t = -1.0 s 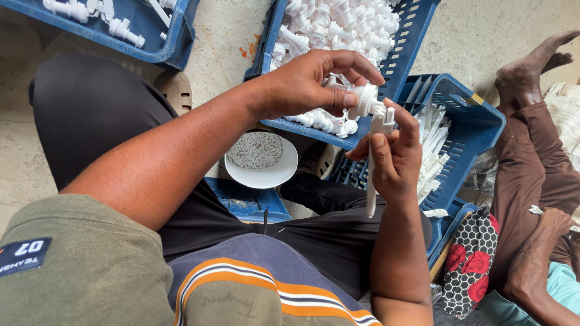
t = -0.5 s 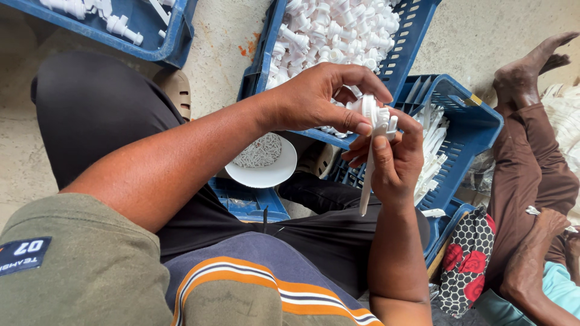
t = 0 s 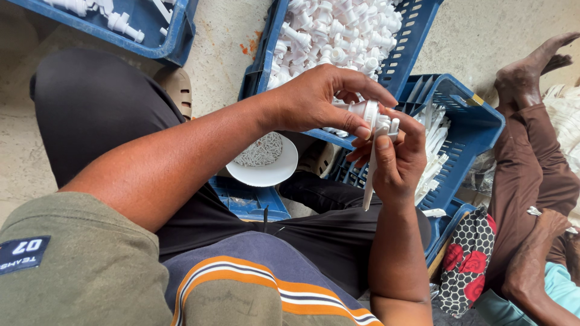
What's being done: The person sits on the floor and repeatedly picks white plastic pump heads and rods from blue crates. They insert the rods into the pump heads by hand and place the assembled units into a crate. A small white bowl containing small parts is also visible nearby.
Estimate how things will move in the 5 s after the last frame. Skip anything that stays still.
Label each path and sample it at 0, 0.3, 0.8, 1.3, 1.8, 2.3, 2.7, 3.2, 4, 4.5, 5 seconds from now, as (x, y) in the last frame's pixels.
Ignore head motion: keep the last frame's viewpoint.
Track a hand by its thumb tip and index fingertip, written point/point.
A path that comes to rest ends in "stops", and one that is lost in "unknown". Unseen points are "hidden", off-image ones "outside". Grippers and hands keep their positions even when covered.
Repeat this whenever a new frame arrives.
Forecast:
white plastic pump head: (363, 116) (363, 117) (362, 117) (365, 117) (362, 121) (370, 121) (369, 119) (363, 123) (363, 115) (350, 115) (349, 117)
long white plastic rod: (372, 165) (371, 166) (369, 169) (370, 168) (368, 171) (367, 172) (369, 168) (366, 168) (364, 174) (353, 188) (323, 187)
left hand: (366, 139)/(389, 104) (367, 138)/(390, 107) (368, 141)/(392, 106) (367, 141)/(392, 109) (363, 149)/(386, 119) (371, 147)/(393, 116) (368, 144)/(394, 113) (364, 150)/(390, 122) (375, 139)/(385, 107) (353, 134)/(368, 102) (342, 144)/(360, 110)
right hand: (383, 137)/(390, 113) (383, 139)/(391, 117) (385, 142)/(392, 120) (387, 144)/(391, 124) (386, 144)/(386, 129) (391, 146)/(387, 136) (398, 150)/(393, 131) (389, 148)/(387, 131) (380, 131)/(371, 123) (370, 135)/(361, 124) (359, 137)/(355, 126)

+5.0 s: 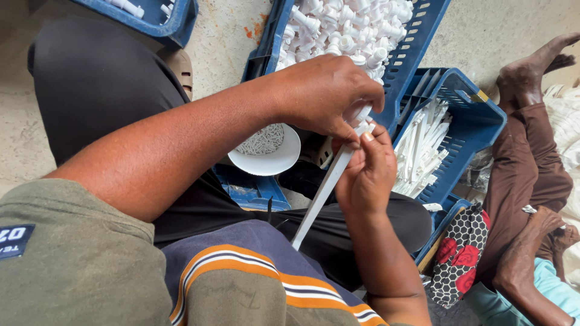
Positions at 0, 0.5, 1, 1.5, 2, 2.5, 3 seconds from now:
white plastic pump head: (360, 114) (354, 120) (348, 109) (337, 101) (356, 115) (362, 119) (360, 119)
long white plastic rod: (328, 185) (324, 190) (316, 186) (307, 178) (319, 187) (325, 186) (325, 186)
left hand: (351, 142)/(372, 108) (345, 149)/(366, 123) (335, 137)/(352, 113) (328, 132)/(345, 105) (345, 143)/(363, 117) (351, 146)/(369, 116) (350, 145)/(367, 113)
right hand: (368, 136)/(364, 123) (380, 141)/(358, 122) (267, 140)/(266, 137) (251, 148)/(251, 146) (348, 143)/(341, 119) (378, 138)/(388, 135) (384, 141)/(403, 138)

